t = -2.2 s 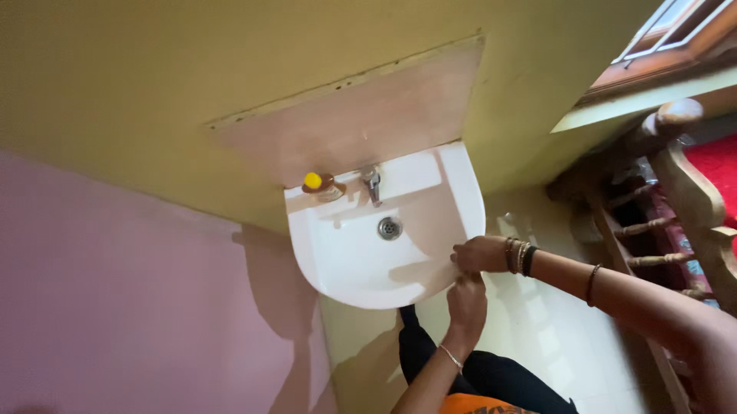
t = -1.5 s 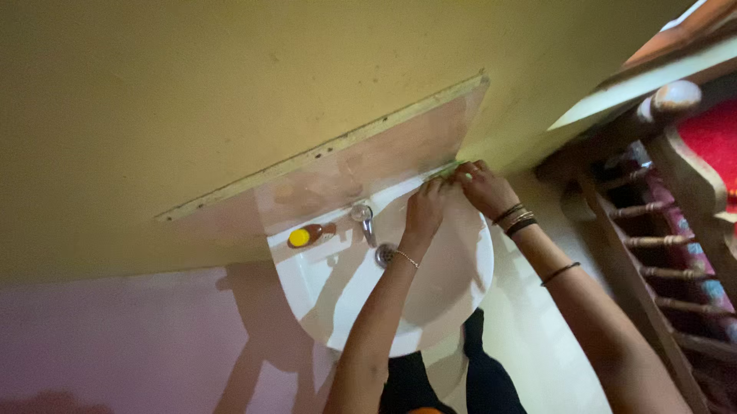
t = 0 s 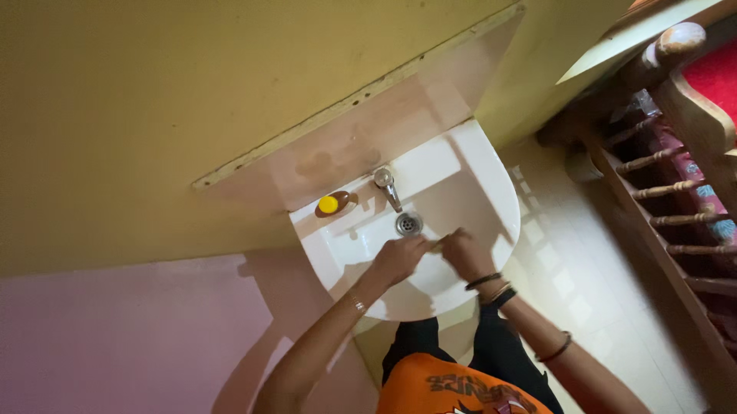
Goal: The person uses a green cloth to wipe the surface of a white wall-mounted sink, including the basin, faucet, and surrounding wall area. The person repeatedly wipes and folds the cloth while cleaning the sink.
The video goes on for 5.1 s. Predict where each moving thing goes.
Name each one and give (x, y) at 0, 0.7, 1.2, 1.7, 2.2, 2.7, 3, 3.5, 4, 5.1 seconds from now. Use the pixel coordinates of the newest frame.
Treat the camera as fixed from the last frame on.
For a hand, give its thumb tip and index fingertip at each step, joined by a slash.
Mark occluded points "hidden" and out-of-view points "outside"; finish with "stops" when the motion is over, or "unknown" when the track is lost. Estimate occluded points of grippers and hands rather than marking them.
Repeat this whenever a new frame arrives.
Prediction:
green cloth: (435, 244) (438, 295) (321, 242) (302, 218) (346, 299) (400, 315) (466, 288) (478, 187) (470, 142) (429, 276)
left hand: (419, 253)/(427, 247) (432, 306)/(434, 301) (312, 265)/(313, 255) (296, 235)/(296, 226) (351, 315)/(348, 303) (406, 325)/(397, 315) (481, 303)/(475, 287) (479, 204)/(476, 196) (462, 161)/(470, 152) (418, 279)/(429, 276)
right hand: (447, 248)/(447, 247) (441, 311)/(443, 296) (334, 264)/(322, 246) (311, 236)/(302, 219) (366, 294)/(353, 293) (400, 301)/(395, 303) (462, 286)/(458, 274) (494, 176)/(483, 172) (490, 148)/(479, 145) (439, 284)/(440, 280)

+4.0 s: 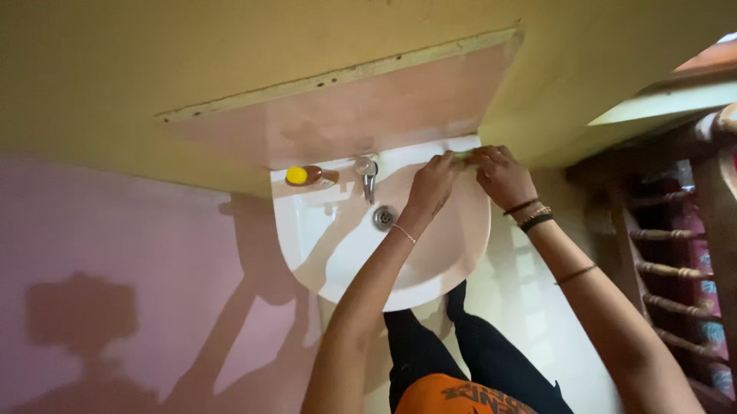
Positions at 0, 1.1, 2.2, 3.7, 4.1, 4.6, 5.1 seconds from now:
green cloth: (463, 158) (382, 275) (475, 221) (411, 196) (421, 169) (392, 161) (382, 246)
left hand: (449, 174)/(461, 167) (370, 274)/(381, 276) (465, 240)/(468, 231) (408, 217)/(411, 202) (417, 191)/(420, 178) (389, 184)/(387, 166) (377, 260)/(383, 246)
right hand: (481, 170)/(471, 163) (388, 286)/(391, 283) (483, 240)/(485, 229) (424, 200)/(418, 194) (430, 177)/(433, 177) (407, 176)/(399, 166) (402, 251)/(390, 246)

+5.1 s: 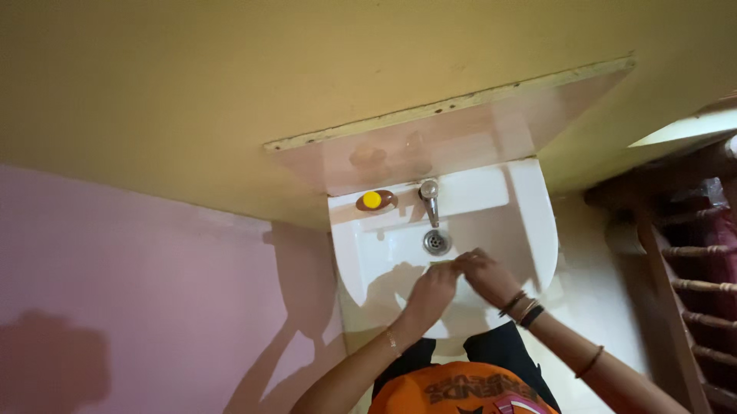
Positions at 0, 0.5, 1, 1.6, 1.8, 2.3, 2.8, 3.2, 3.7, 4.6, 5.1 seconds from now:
green cloth: (448, 266) (345, 211) (343, 207) (340, 205) (339, 205) (340, 209) (342, 253) (350, 276) (392, 310) (518, 184) (526, 278)
left hand: (445, 280)/(451, 266) (341, 245)/(344, 215) (340, 233)/(342, 215) (339, 232)/(340, 210) (337, 239)/(339, 211) (337, 245)/(338, 217) (343, 277)/(344, 258) (351, 296)/(350, 282) (397, 331)/(393, 316) (509, 199)/(506, 184) (521, 294)/(520, 281)
right hand: (468, 271)/(455, 265) (362, 236)/(355, 216) (358, 234)/(351, 210) (357, 228)/(349, 207) (356, 229)/(348, 207) (358, 230)/(349, 210) (367, 271)/(354, 253) (378, 285)/(364, 274) (406, 306)/(400, 304) (536, 191)/(524, 180) (538, 297)/(536, 285)

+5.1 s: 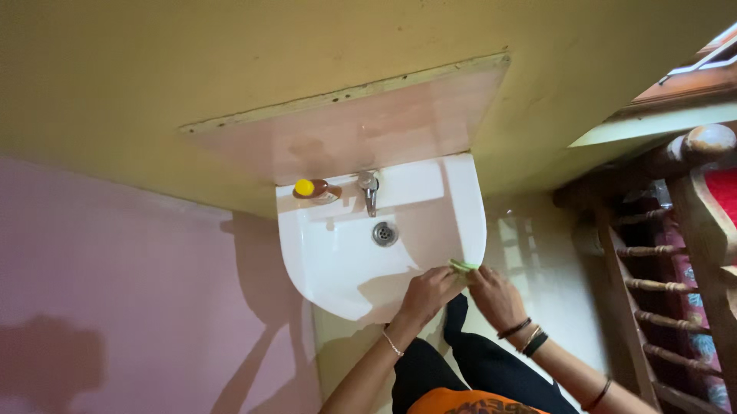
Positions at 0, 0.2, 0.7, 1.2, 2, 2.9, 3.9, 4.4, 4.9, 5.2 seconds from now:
green cloth: (462, 268) (452, 284) (366, 273) (315, 220) (375, 238) (359, 293) (395, 262) (359, 226) (351, 224) (398, 222)
left hand: (455, 284)/(455, 271) (445, 299)/(446, 287) (351, 281)/(358, 275) (304, 236)/(309, 224) (357, 249)/(360, 240) (348, 297)/(346, 301) (387, 271)/(387, 271) (354, 246)/(358, 229) (345, 245)/(344, 238) (390, 239)/(392, 235)
right hand: (473, 287)/(472, 275) (456, 306)/(461, 299) (372, 283)/(377, 279) (322, 239)/(321, 230) (373, 249)/(378, 240) (364, 285)/(363, 284) (406, 262)/(403, 261) (377, 233)/(369, 228) (364, 237)/(354, 228) (408, 236)/(399, 223)

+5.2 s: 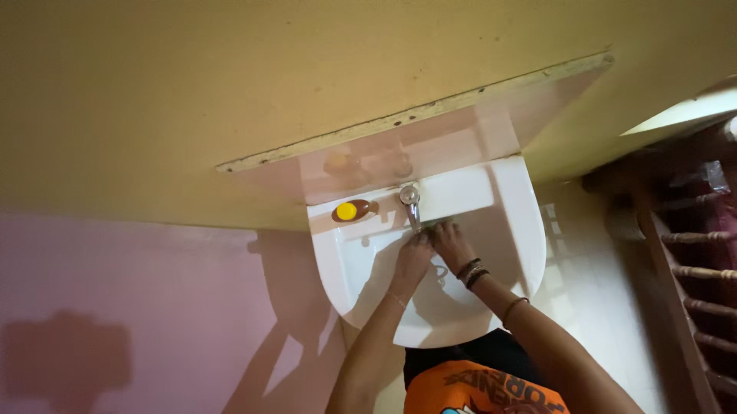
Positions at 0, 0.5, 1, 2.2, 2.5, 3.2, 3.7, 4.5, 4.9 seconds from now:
green cloth: (433, 229) (424, 262) (382, 248) (317, 240) (346, 314) (465, 313) (507, 168) (523, 275) (503, 304)
left hand: (428, 247)/(428, 242) (415, 271)/(416, 267) (379, 266)/(381, 264) (315, 259)/(314, 246) (346, 323)/(339, 312) (462, 323)/(457, 315) (499, 180)/(500, 169) (503, 277)/(514, 273) (483, 299)/(494, 299)
right hand: (445, 242)/(434, 229) (433, 265)/(425, 263) (393, 257)/(389, 253) (331, 251)/(320, 238) (357, 305)/(342, 299) (467, 299)/(467, 299) (526, 174)/(515, 169) (525, 293)/(527, 281) (497, 320)/(503, 309)

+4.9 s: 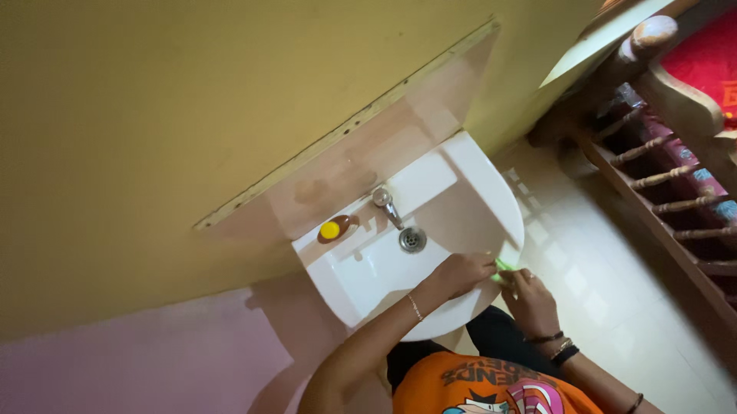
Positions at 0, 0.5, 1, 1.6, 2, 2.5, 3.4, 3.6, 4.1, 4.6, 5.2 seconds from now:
green cloth: (502, 270) (391, 302) (388, 342) (486, 280) (465, 288) (418, 266) (340, 271) (355, 259) (446, 211) (408, 230) (432, 238)
left hand: (483, 272)/(492, 269) (377, 304)/(386, 302) (392, 350)/(386, 342) (488, 278)/(483, 278) (461, 298)/(458, 293) (410, 278)/(411, 278) (347, 289)/(344, 279) (363, 267)/(357, 260) (442, 229)/(440, 217) (404, 249)/(401, 239) (436, 263)/(436, 256)
right hand: (502, 287)/(504, 275) (404, 309)/(398, 299) (393, 325)/(388, 330) (481, 264)/(477, 258) (481, 285)/(471, 285) (422, 274)/(420, 271) (365, 291)/(362, 285) (372, 268)/(367, 263) (454, 226)/(447, 217) (419, 243)/(416, 238) (452, 249)/(441, 226)

